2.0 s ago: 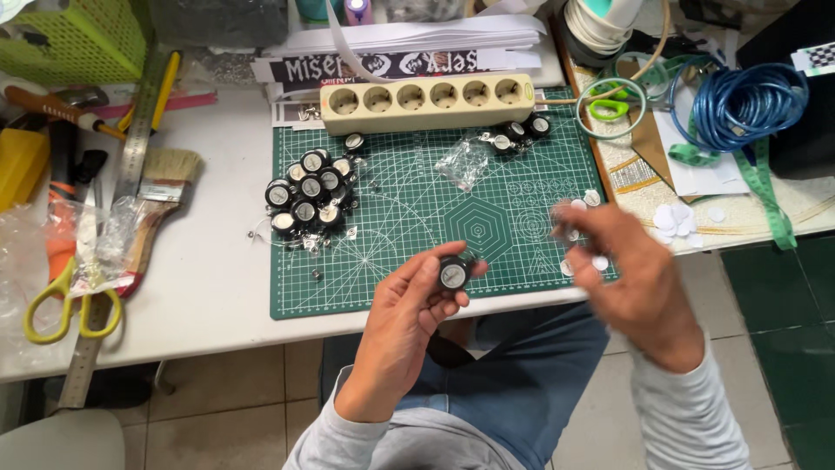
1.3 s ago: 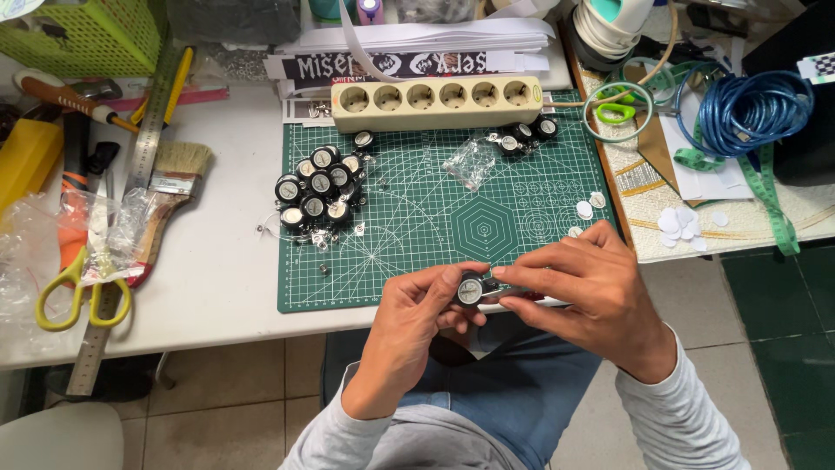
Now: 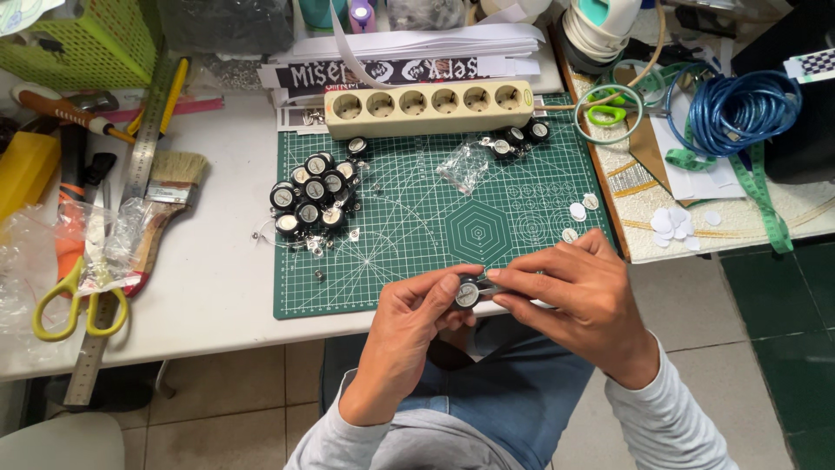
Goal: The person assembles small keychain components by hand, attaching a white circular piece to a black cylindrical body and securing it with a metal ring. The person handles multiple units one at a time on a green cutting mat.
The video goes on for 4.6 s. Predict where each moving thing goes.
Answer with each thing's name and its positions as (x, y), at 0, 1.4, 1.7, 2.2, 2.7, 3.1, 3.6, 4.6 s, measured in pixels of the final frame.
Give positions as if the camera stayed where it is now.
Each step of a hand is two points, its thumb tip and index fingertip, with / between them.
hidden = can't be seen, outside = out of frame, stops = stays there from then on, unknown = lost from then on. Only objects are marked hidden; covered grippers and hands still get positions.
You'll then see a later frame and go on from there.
black round badge reel with white disc: (467, 294) (462, 291) (464, 294) (454, 283) (445, 264) (446, 269) (450, 261) (451, 261)
red-handled thread snips: (506, 292) hidden hidden hidden (635, 166) (656, 175) stops
left hand: (452, 278)/(478, 271) (455, 283)/(464, 272) (458, 287)/(465, 274) (452, 286)/(464, 266) (434, 265)/(452, 247) (440, 263)/(457, 245) (446, 263)/(456, 238) (449, 265)/(456, 236)
right hand: (498, 301)/(496, 273) (489, 304)/(485, 285) (490, 307)/(483, 292) (488, 301)/(477, 287) (625, 170)/(643, 160) (551, 228)/(549, 205) (466, 280)/(461, 259) (463, 279)/(462, 263)

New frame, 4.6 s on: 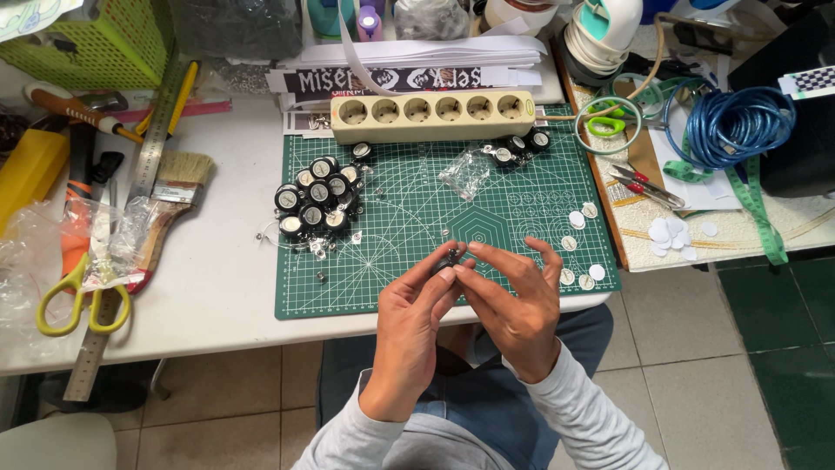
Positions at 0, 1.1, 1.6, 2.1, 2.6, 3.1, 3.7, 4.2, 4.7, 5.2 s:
black round badge reel with white disc: (449, 266) (452, 273) (450, 270) (451, 269) (445, 274) (436, 278) (436, 295) (437, 314) stops
red-handled thread snips: (646, 187) (646, 187) (646, 187) (646, 187) (646, 187) (636, 183) (581, 239) (490, 331) stops
left hand: (447, 270)/(454, 242) (434, 268)/(453, 247) (434, 268)/(452, 246) (438, 268)/(452, 244) (425, 263)/(448, 244) (411, 264)/(445, 252) (402, 268)/(449, 284) (405, 271)/(457, 311) (408, 277)/(457, 311) (413, 278)/(460, 312)
right hand: (461, 284)/(459, 268) (463, 285)/(466, 259) (466, 285)/(462, 263) (467, 285)/(464, 266) (536, 247)/(532, 232) (629, 196)/(643, 178) (605, 235)/(569, 214) (485, 342)/(472, 296) (476, 343)/(464, 296) (478, 342)/(465, 296)

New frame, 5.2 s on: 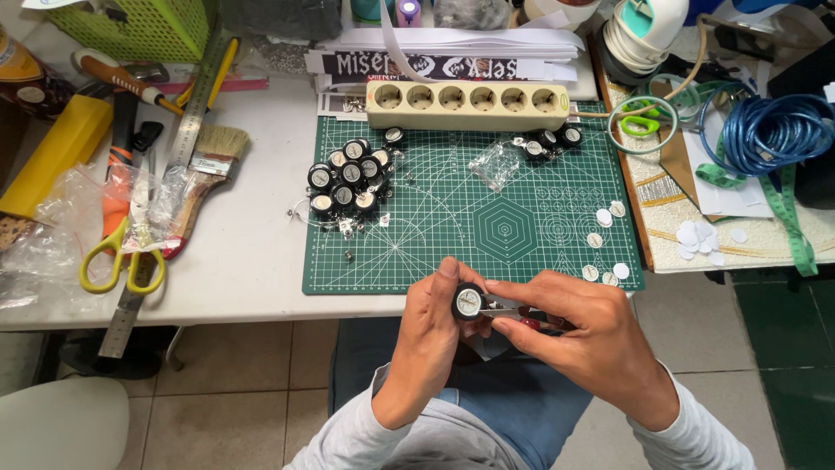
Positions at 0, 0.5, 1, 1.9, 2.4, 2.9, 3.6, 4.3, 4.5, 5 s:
black round badge reel with white disc: (468, 302) (472, 304) (476, 300) (486, 287) (484, 283) (487, 288) (488, 290) (488, 291) (489, 290) (481, 288)
red-handled thread snips: (524, 313) (530, 313) (527, 306) (516, 294) (539, 292) (528, 291) hidden hidden hidden hidden
left hand: (443, 260)/(486, 297) (448, 265)/(487, 304) (457, 269)/(491, 290) (471, 273)/(505, 273) (465, 268)/(497, 261) (474, 275)/(505, 270) (472, 272)/(505, 273) (486, 283)/(503, 271) (485, 285)/(503, 271) (472, 277)/(502, 263)
right hand: (504, 328)/(494, 281) (505, 325)/(495, 281) (507, 318)/(502, 274) (512, 309)/(508, 281) (519, 304)/(525, 268) (519, 305)/(519, 278) (521, 310)/(514, 285) (519, 310)/(508, 289) (519, 311)/(508, 287) (589, 264)/(603, 228)

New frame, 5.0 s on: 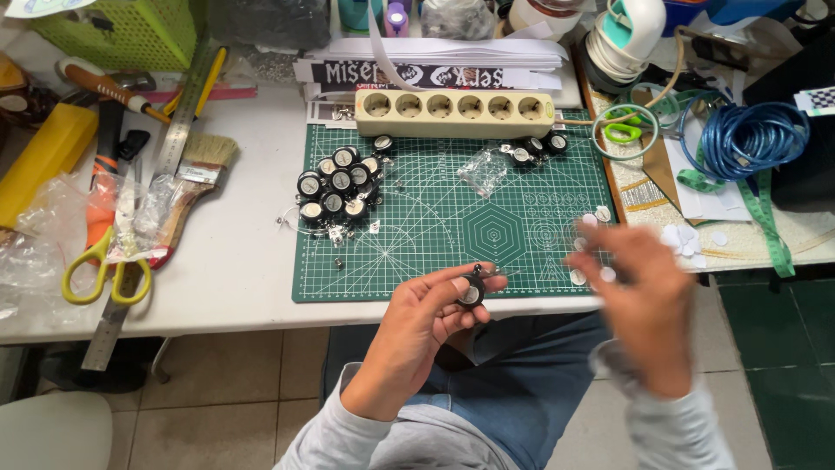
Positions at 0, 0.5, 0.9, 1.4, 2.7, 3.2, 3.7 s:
right hand: (574, 266)/(587, 231) (675, 197)/(689, 182) (494, 299)/(496, 272) (494, 306)/(488, 284) (496, 303)/(502, 288) (497, 303)/(502, 288) (492, 307)/(503, 295)

